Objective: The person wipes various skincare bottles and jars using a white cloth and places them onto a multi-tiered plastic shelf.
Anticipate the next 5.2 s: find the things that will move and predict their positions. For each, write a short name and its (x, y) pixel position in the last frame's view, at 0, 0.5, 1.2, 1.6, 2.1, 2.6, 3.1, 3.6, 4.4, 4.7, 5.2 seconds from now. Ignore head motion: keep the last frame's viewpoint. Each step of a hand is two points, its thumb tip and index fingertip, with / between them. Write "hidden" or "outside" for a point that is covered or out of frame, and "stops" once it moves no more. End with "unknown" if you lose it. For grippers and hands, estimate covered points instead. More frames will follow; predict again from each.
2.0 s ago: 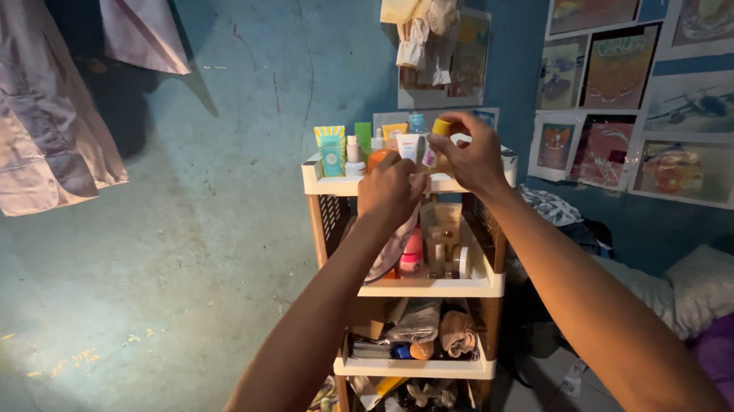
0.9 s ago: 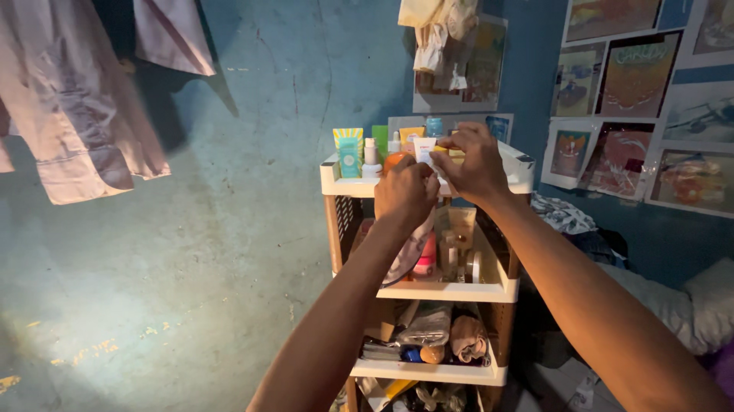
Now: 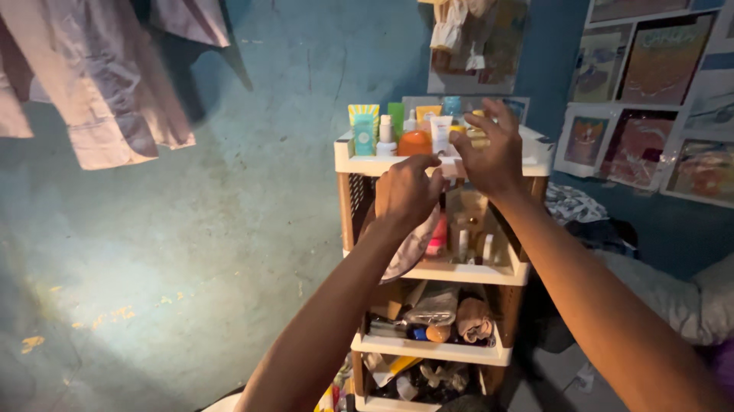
white patterned cloth: (413, 243) (360, 311) (299, 390) (329, 391) outside outside outside outside outside stops
left hand: (439, 173)/(435, 165) (321, 243)/(324, 242) (263, 351)/(271, 350) (268, 400)/(274, 401) outside outside outside/(333, 409) outside outside outside outside
right hand: (454, 137)/(467, 119) (356, 263)/(354, 248) (290, 386)/(292, 360) (324, 391)/(324, 385) outside/(337, 402) (341, 407)/(343, 407) (344, 411)/(344, 410) outside outside stops

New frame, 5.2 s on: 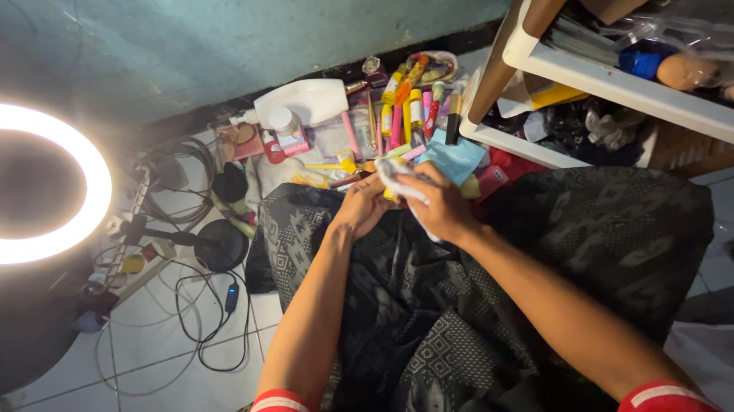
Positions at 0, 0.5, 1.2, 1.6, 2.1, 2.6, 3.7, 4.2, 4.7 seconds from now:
white patterned cloth: (404, 187) (404, 188) (404, 187) (402, 189) (404, 187) (409, 181) (436, 179) (461, 196) (487, 219)
slim yellow bottle with white label: (391, 192) (389, 190) (384, 195) (383, 195) (384, 190) (390, 189) (388, 192) (423, 182) (493, 128)
left hand: (386, 179)/(398, 174) (382, 178)/(391, 173) (383, 181)/(396, 176) (381, 181)/(396, 173) (377, 178)/(394, 174) (381, 172)/(397, 177) (380, 184)/(398, 184) (416, 170)/(431, 174) (492, 147)/(500, 127)
right hand: (408, 194)/(398, 175) (407, 194)/(399, 177) (406, 198)/(400, 177) (406, 202)/(399, 182) (407, 197)/(400, 179) (412, 191)/(406, 171) (432, 172)/(428, 152) (457, 171)/(457, 160) (514, 128)/(486, 130)

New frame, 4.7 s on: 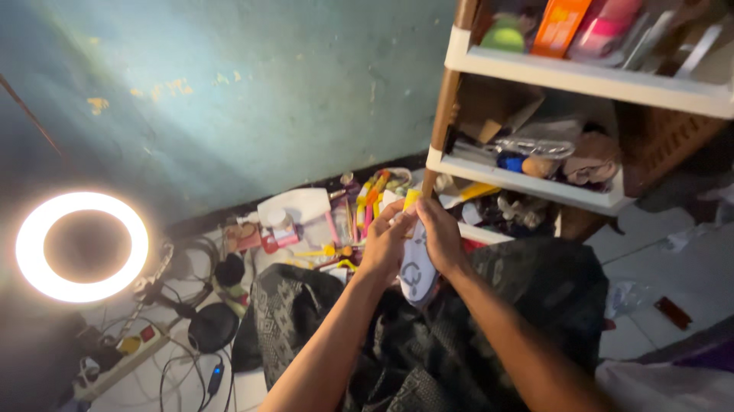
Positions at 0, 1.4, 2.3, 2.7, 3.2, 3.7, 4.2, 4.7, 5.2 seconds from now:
white patterned cloth: (416, 263) outside outside outside outside (559, 23) (398, 195) (384, 238) (370, 257)
slim yellow bottle with white label: (409, 204) outside outside outside outside outside hidden hidden hidden
left hand: (408, 214)/(414, 203) outside outside outside outside outside (374, 132)/(382, 137) (339, 231)/(338, 226) (331, 260)/(320, 246)
right hand: (421, 203)/(410, 207) outside outside outside outside outside (394, 184)/(390, 138) (386, 230)/(376, 220) (361, 237)/(362, 242)

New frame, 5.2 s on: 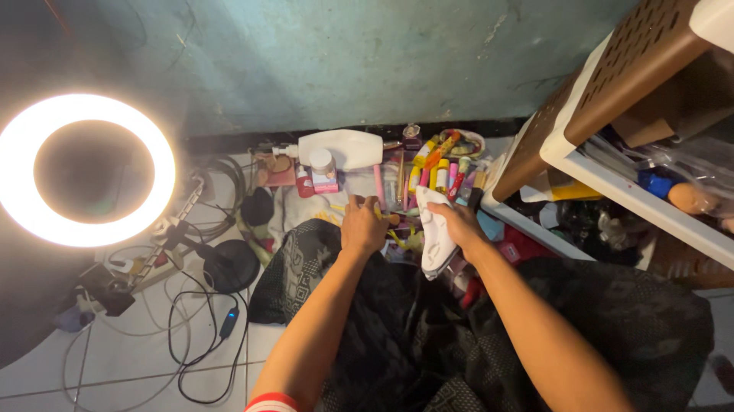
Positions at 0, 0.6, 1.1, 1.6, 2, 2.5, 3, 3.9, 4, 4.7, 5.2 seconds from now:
white patterned cloth: (435, 231) (441, 223) (495, 213) (548, 239) (596, 193) (632, 185) (618, 232) (611, 185) (654, 162) (629, 229) (608, 210)
yellow and white squeeze tube: (333, 215) (413, 181) (490, 179) (522, 172) (535, 168) (553, 162) (574, 155) (567, 161) (577, 169) (570, 157) (564, 128)
left hand: (385, 220)/(376, 200) (398, 195)/(395, 197) (475, 209)/(481, 190) (509, 182)/(525, 181) (565, 185)/(568, 194) (590, 185)/(595, 192) (552, 156)/(576, 160) (540, 148)/(571, 158) (573, 145)/(584, 181) (561, 131)/(575, 141) (540, 126)/(570, 125)
right hand: (432, 206)/(428, 209) (436, 210)/(430, 187) (502, 230)/(493, 204) (547, 242)/(550, 205) (591, 215)/(598, 175) (624, 212)/(636, 171) (613, 227)/(636, 195) (602, 220)/(618, 167) (639, 186)/(665, 137) (625, 215)/(637, 189) (607, 213)/(618, 177)

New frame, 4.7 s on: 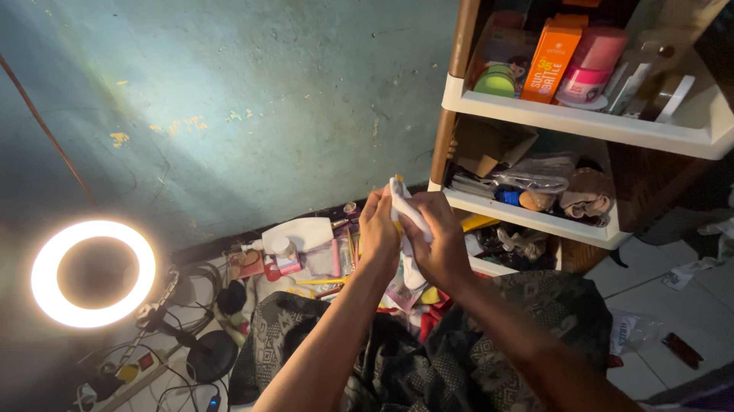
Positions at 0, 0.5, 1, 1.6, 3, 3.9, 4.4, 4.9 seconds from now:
white patterned cloth: (409, 227) (401, 220) (417, 254) (437, 235) outside outside (679, 3) (657, 62)
yellow and white squeeze tube: (398, 200) (388, 186) (409, 192) (460, 158) outside outside outside outside
left hand: (386, 188)/(398, 191) (375, 188)/(392, 183) (398, 180)/(420, 180) (433, 160)/(452, 161) outside outside outside outside
right hand: (403, 220)/(404, 205) (400, 222)/(399, 202) (427, 189)/(425, 172) (455, 151)/(453, 140) outside outside outside outside

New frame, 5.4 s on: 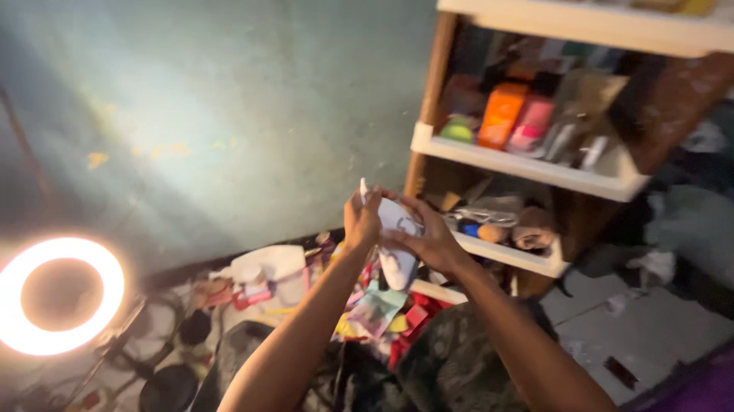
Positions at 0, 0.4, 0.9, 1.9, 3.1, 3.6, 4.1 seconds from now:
white patterned cloth: (397, 240) (363, 291) (359, 316) (352, 331) (356, 322) (367, 307) (362, 288)
dark maroon lip gloss tube: hidden hidden hidden (325, 317) (325, 289) (325, 286) hidden
left hand: (378, 184)/(387, 193) (315, 267)/(316, 269) (308, 315)/(308, 305) (305, 316)/(303, 304) (311, 296)/(299, 289) (324, 288)/(330, 289) (354, 284)/(363, 278)
right hand: (390, 234)/(392, 199) (364, 293)/(360, 285) (353, 291)/(362, 296) (341, 318)/(341, 310) (338, 314)/(336, 302) (367, 280)/(362, 277) (360, 279)/(361, 272)

